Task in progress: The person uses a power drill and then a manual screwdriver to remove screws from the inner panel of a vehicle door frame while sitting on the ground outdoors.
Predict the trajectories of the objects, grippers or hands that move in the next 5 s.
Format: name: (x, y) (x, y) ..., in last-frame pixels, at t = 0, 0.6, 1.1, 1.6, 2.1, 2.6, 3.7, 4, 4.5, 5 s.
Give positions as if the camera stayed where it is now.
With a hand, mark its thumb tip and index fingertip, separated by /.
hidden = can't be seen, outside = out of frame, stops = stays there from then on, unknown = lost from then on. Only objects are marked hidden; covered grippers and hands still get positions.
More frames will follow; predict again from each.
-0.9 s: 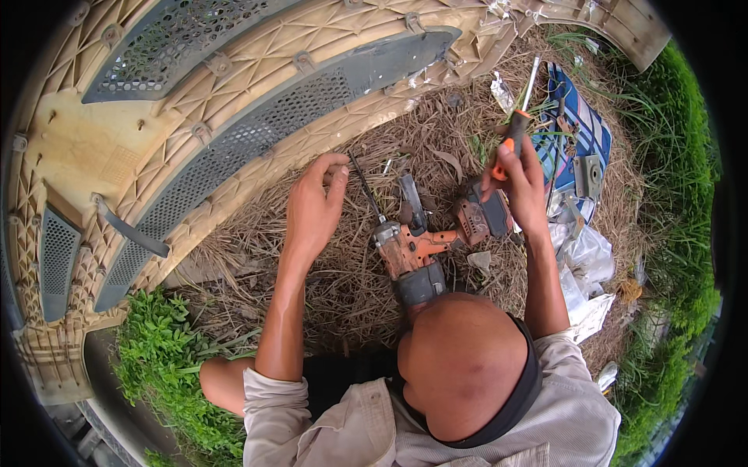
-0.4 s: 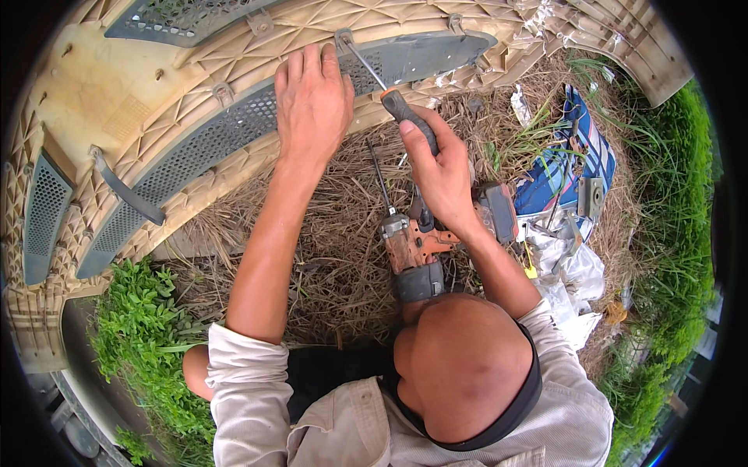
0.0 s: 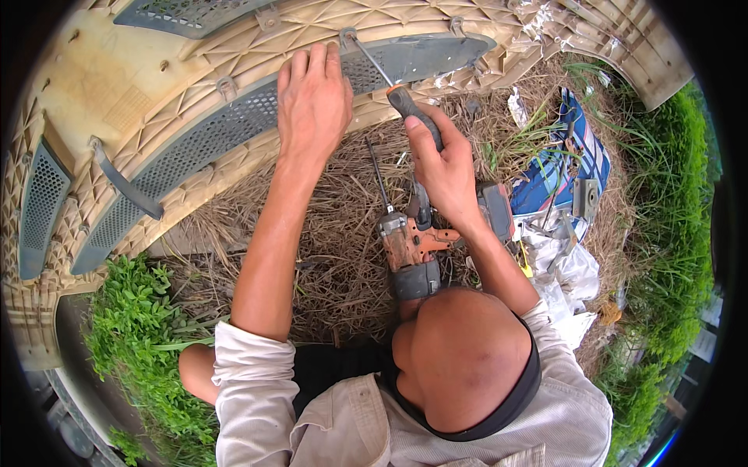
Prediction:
orange and black screwdriver: (402, 100) (389, 104) (388, 91) (347, 74) (373, 75) (380, 75) (393, 96) (390, 95) (390, 80) (395, 91)
left hand: (344, 79)/(334, 45) (343, 79)/(333, 46) (345, 78)/(335, 46) (338, 72)/(340, 47) (333, 75)/(342, 47) (326, 76)/(341, 45) stops
right hand: (410, 123)/(405, 118) (398, 130)/(411, 113) (433, 89)/(399, 103) (424, 87)/(369, 85) (424, 89)/(379, 93) (418, 93)/(390, 98) (408, 92)/(367, 100) (401, 89)/(369, 100) (421, 91)/(374, 92) (405, 86)/(375, 96)

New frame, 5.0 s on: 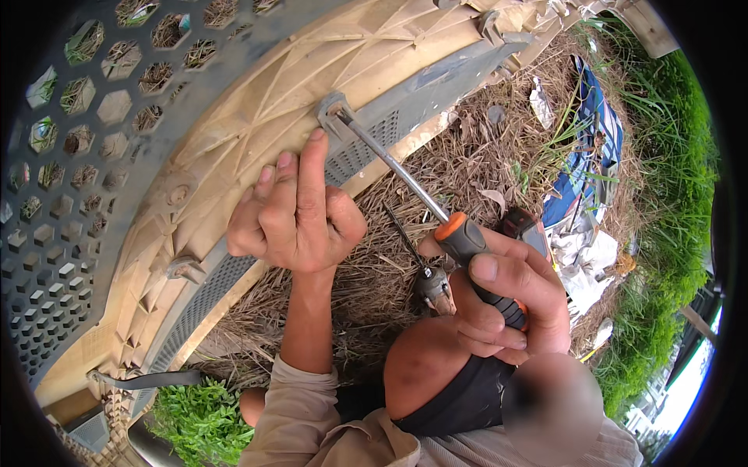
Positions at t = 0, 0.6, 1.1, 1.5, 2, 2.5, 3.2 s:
orange and black screwdriver: (459, 237) (449, 240) (451, 237) (464, 256) (458, 235) (611, 192) (607, 224)
long gray mesh grille insert: (234, 266) (234, 266) (234, 266) (234, 266) (234, 266) (234, 266) (268, 260)
left hand: (313, 189)/(309, 138) (326, 185)/(320, 132) (314, 192)/(317, 130) (322, 184)/(323, 133) (315, 184)/(321, 133) (327, 256)/(302, 220) (230, 290)/(265, 255)
right hand: (486, 256)/(425, 238) (442, 256)/(454, 189) (476, 223)/(422, 200) (484, 208)/(421, 197) (440, 225)/(436, 172) (581, 177)/(595, 164) (434, 130)/(382, 131)

